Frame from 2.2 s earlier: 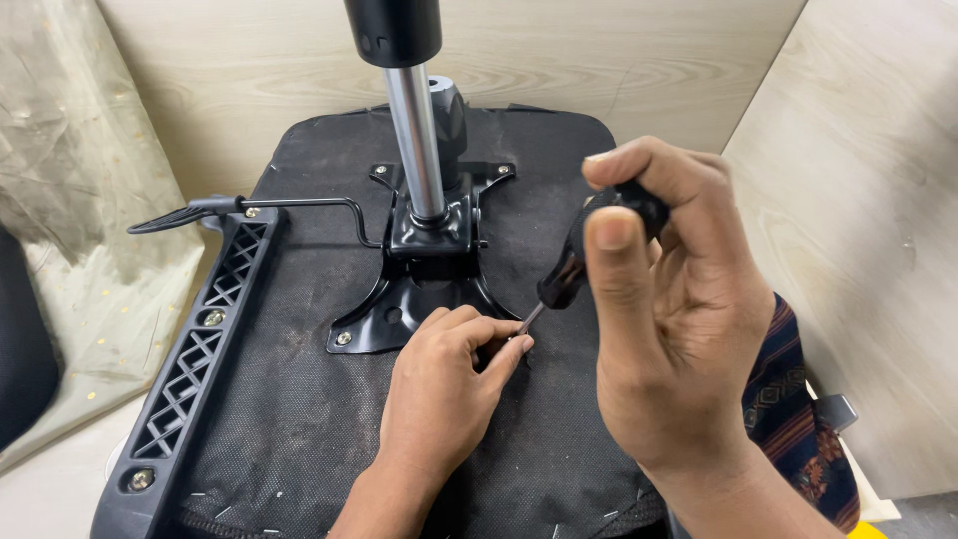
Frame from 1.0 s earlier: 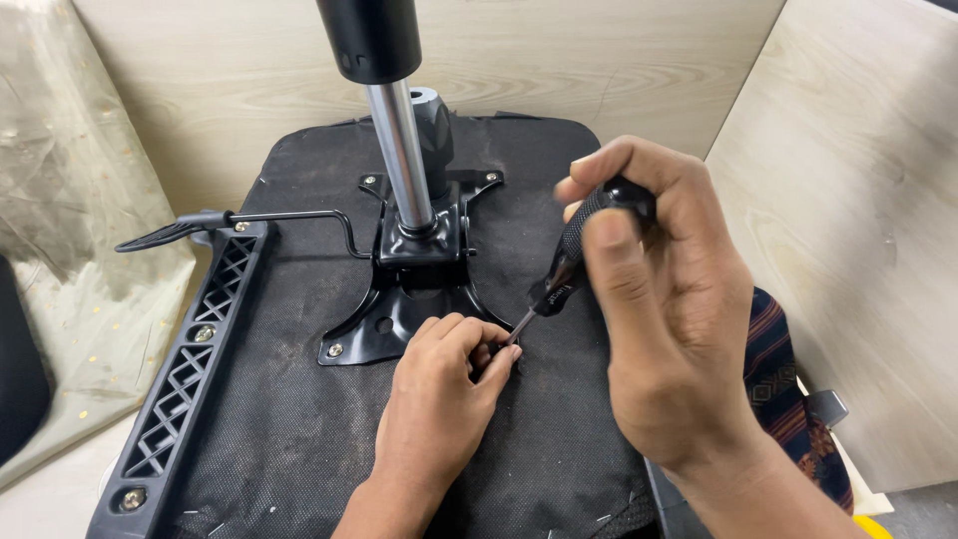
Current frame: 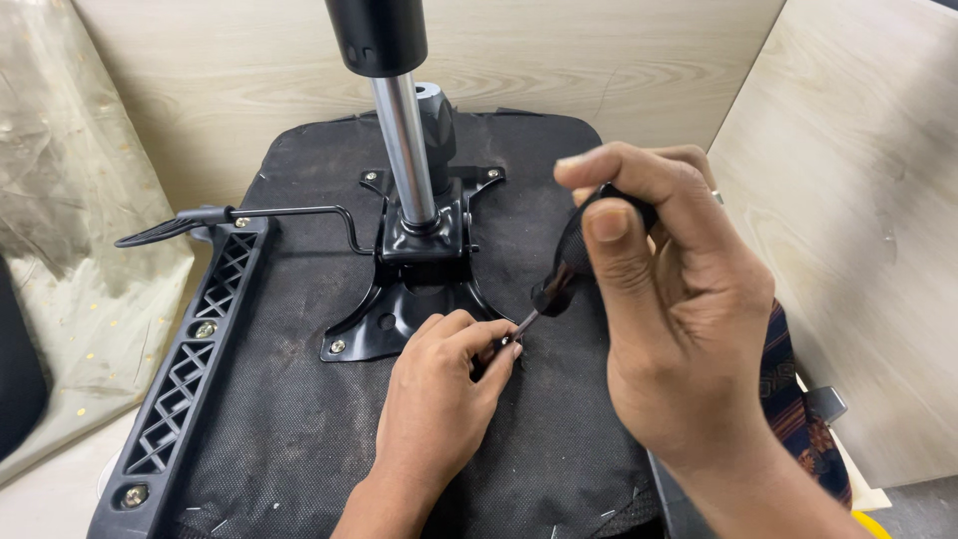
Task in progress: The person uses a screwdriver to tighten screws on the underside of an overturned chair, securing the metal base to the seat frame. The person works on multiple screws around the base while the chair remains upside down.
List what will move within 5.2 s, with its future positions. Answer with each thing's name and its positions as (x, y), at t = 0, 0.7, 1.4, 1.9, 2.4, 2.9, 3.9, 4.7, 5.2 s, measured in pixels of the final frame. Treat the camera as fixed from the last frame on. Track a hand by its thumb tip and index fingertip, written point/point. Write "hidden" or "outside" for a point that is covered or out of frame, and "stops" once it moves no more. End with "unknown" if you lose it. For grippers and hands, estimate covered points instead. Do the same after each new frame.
black-handled screwdriver: (560, 284) (594, 277) (547, 287) (555, 286) (560, 277) (556, 288) (568, 271) (553, 266) (562, 265)
right hand: (597, 208)/(573, 174) (667, 205)/(643, 157) (579, 231)/(533, 180) (598, 234)/(551, 193) (606, 220)/(564, 178) (585, 227)/(566, 178) (647, 198)/(592, 155) (618, 183)/(575, 148) (623, 170)/(587, 145)

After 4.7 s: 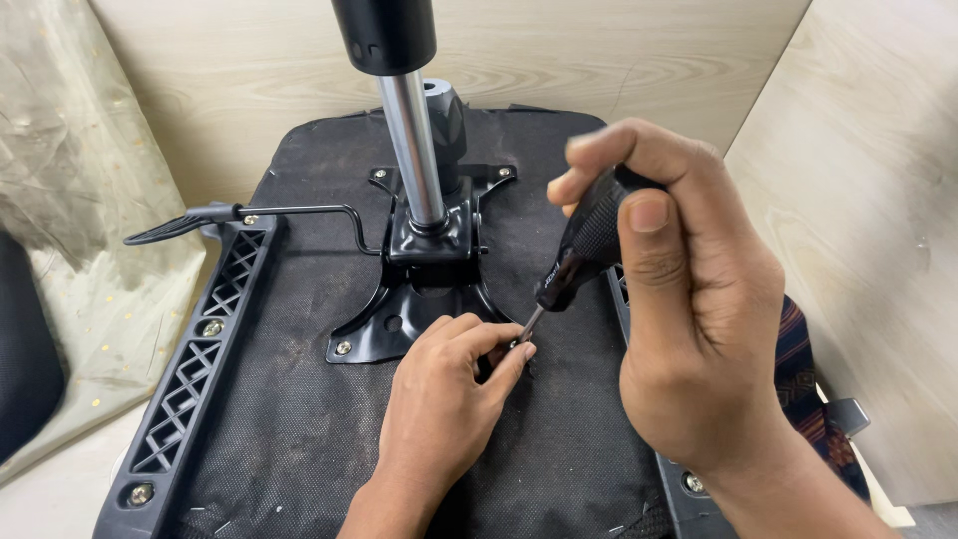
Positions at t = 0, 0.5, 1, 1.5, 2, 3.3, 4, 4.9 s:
black-handled screwdriver: (563, 280) (573, 278) (588, 285) (583, 295) (576, 285) (550, 284) (534, 297) (553, 312)
left hand: (527, 351)/(523, 333) (528, 351)/(523, 337) (530, 351)/(522, 342) (531, 354)/(516, 345) (527, 354)/(510, 350) (525, 352)/(518, 337) stops
right hand: (634, 195)/(589, 155) (640, 181)/(602, 152) (635, 199)/(623, 139) (618, 253)/(579, 177) (606, 220)/(562, 167) (592, 223)/(565, 150) (579, 239)/(542, 180) (600, 250)/(577, 221)

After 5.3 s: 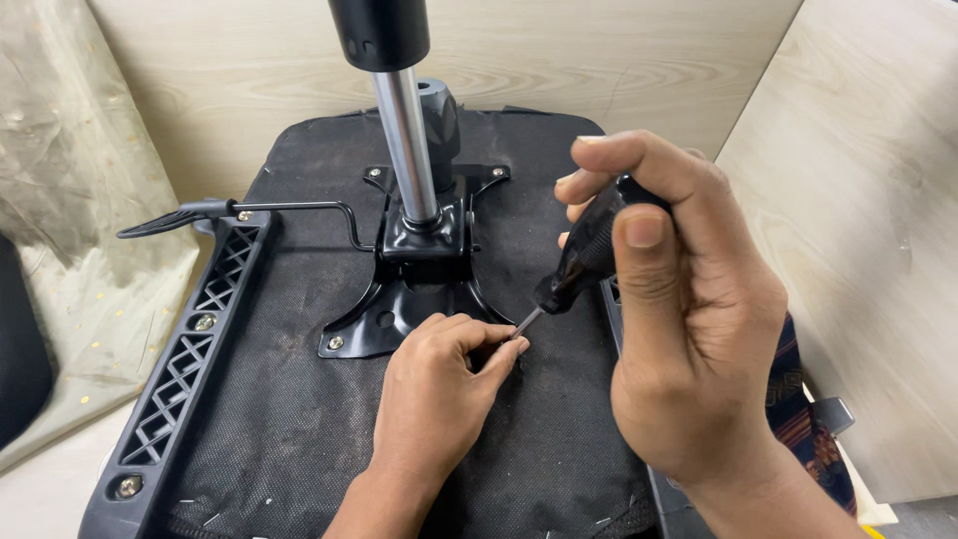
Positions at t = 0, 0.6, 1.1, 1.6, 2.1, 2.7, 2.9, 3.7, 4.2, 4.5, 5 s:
black-handled screwdriver: (564, 284) (576, 275) (574, 270) (558, 259) (548, 257) (568, 272) (568, 266) (629, 298) (612, 306) stops
right hand: (628, 219)/(598, 168) (629, 214)/(598, 174) (623, 192)/(591, 149) (609, 186)/(578, 143) (623, 171)/(570, 140) (641, 189)/(608, 156) (644, 192)/(601, 137) (632, 193)/(635, 179) (604, 208)/(604, 202) (607, 208)/(604, 202) (598, 212)/(600, 208)

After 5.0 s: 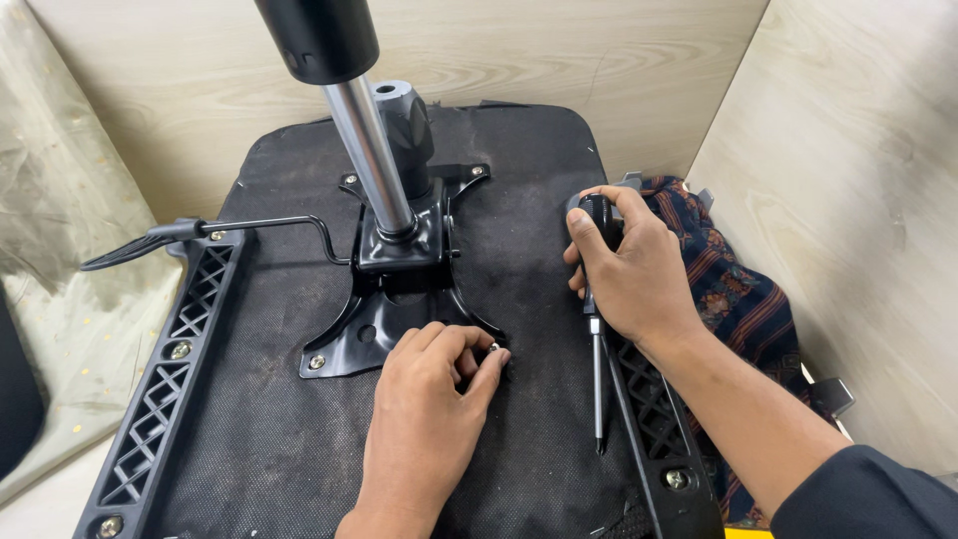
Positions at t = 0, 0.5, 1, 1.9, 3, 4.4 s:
right hand: (573, 211)/(576, 206) (569, 216)/(573, 210) (557, 223)/(569, 217) stops

